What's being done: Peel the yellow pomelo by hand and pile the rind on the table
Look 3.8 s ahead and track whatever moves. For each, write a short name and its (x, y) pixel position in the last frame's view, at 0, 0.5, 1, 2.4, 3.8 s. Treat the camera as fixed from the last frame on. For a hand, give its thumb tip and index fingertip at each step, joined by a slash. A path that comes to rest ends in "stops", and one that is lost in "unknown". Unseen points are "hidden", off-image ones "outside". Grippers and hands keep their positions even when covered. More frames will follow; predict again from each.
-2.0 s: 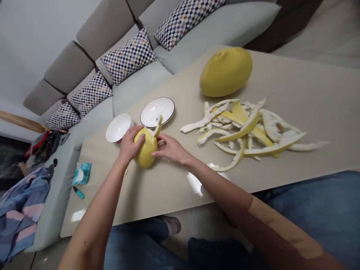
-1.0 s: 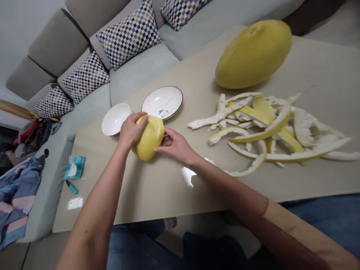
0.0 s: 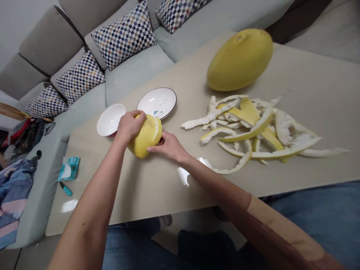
long strip of yellow rind: (157, 130) (169, 143) (161, 122) (166, 160) (161, 146)
left hand: (143, 114)/(145, 116) (140, 112)/(143, 116) (139, 113)/(141, 116) (138, 112)/(140, 117) (131, 114)/(136, 121)
right hand: (147, 150)/(152, 141) (148, 146)/(154, 144) (140, 154)/(149, 136) (136, 153)/(145, 145) (146, 148)/(148, 144)

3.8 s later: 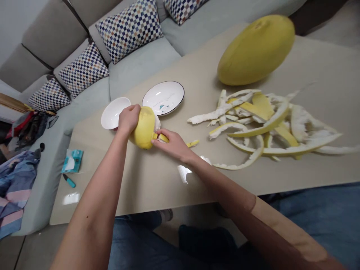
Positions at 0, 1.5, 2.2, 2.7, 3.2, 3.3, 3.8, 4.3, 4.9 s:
partly peeled yellow pomelo: (145, 127) (145, 128) (140, 139) (141, 143) (138, 160) (140, 167) (144, 188) (129, 179) (132, 177)
long strip of yellow rind: (167, 140) (167, 150) (224, 115) (231, 110) stops
left hand: (138, 106)/(141, 114) (136, 108)/(139, 115) (122, 125)/(128, 121) (123, 142)/(121, 132) unknown
right hand: (152, 141)/(154, 137) (154, 152)/(154, 156) (213, 117)/(212, 118) (173, 163)/(170, 153) (156, 157)/(155, 147) (159, 158)/(158, 146) (164, 182)/(157, 166) (148, 198)/(149, 167) (146, 192)/(151, 161)

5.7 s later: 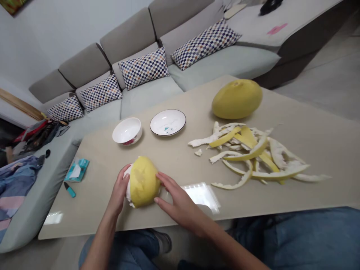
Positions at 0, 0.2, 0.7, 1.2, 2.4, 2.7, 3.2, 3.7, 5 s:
small piece of white pith: hidden hidden hidden hidden hidden hidden hidden (151, 224) (199, 157)
left hand: (128, 173)/(130, 165) (130, 173)/(131, 165) (130, 165)/(135, 162) (129, 171)/(132, 164) (141, 188)/(143, 183) (139, 183)/(138, 179) (131, 170)/(138, 165) (136, 168)/(140, 160) (137, 178)/(144, 169)
right hand: (158, 199)/(155, 174) (160, 200)/(158, 175) (152, 197)/(154, 166) (147, 198)/(148, 169) (149, 185)/(149, 163) (146, 184)/(147, 162) (155, 188)/(154, 167) (162, 204)/(160, 192) (141, 196)/(143, 163)

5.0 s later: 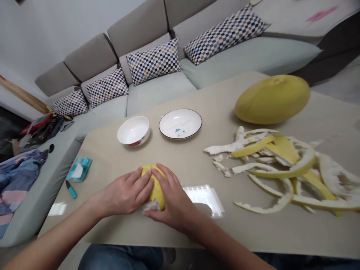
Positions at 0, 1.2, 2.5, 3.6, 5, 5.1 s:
partly peeled yellow pomelo: (152, 189) (147, 187) (152, 195) (152, 197) (154, 201) (154, 197)
left hand: (145, 192)/(153, 181) (145, 179)/(152, 171) (149, 187)/(157, 171) (146, 171)/(152, 169) (167, 196)/(179, 177) (149, 205)/(162, 183)
right hand: (147, 212)/(151, 172) (141, 206)/(152, 171) (149, 216)/(159, 187) (151, 217)/(163, 193) (155, 219)/(164, 178) (156, 216)/(162, 175)

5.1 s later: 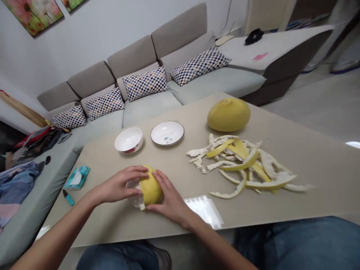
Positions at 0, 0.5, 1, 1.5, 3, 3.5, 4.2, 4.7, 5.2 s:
left hand: (142, 192)/(151, 175) (138, 188)/(145, 174) (140, 184)/(147, 175) (142, 183)/(144, 170) (144, 180)/(148, 171) (142, 175)/(148, 168) (141, 184)/(146, 169) (145, 178)/(151, 171) (143, 179)/(150, 167)
right hand: (148, 207)/(153, 173) (149, 195)/(151, 168) (149, 193)/(152, 167) (151, 192)/(153, 167) (153, 198)/(156, 171) (152, 194)/(156, 169) (153, 203)/(160, 176) stops

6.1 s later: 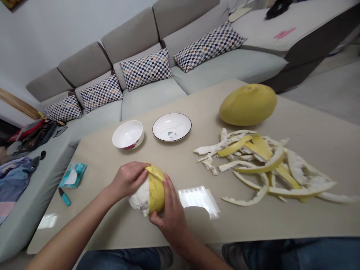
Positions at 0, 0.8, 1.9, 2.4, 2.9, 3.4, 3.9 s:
partly peeled yellow pomelo: (148, 191) (148, 195) (149, 198) (149, 198) (149, 198) (149, 196) (149, 205)
left hand: (146, 171)/(151, 166) (145, 184)/(156, 172) (149, 182)/(152, 168) (147, 172)/(152, 171) (151, 180)/(155, 170) (149, 172)/(155, 171) (142, 185)/(153, 169)
right hand: (156, 209)/(165, 180) (153, 205)/(161, 173) (156, 217)/(164, 181) (156, 216)/(164, 181) (156, 219)/(165, 182) (157, 216)/(166, 181) (157, 227)/(167, 188)

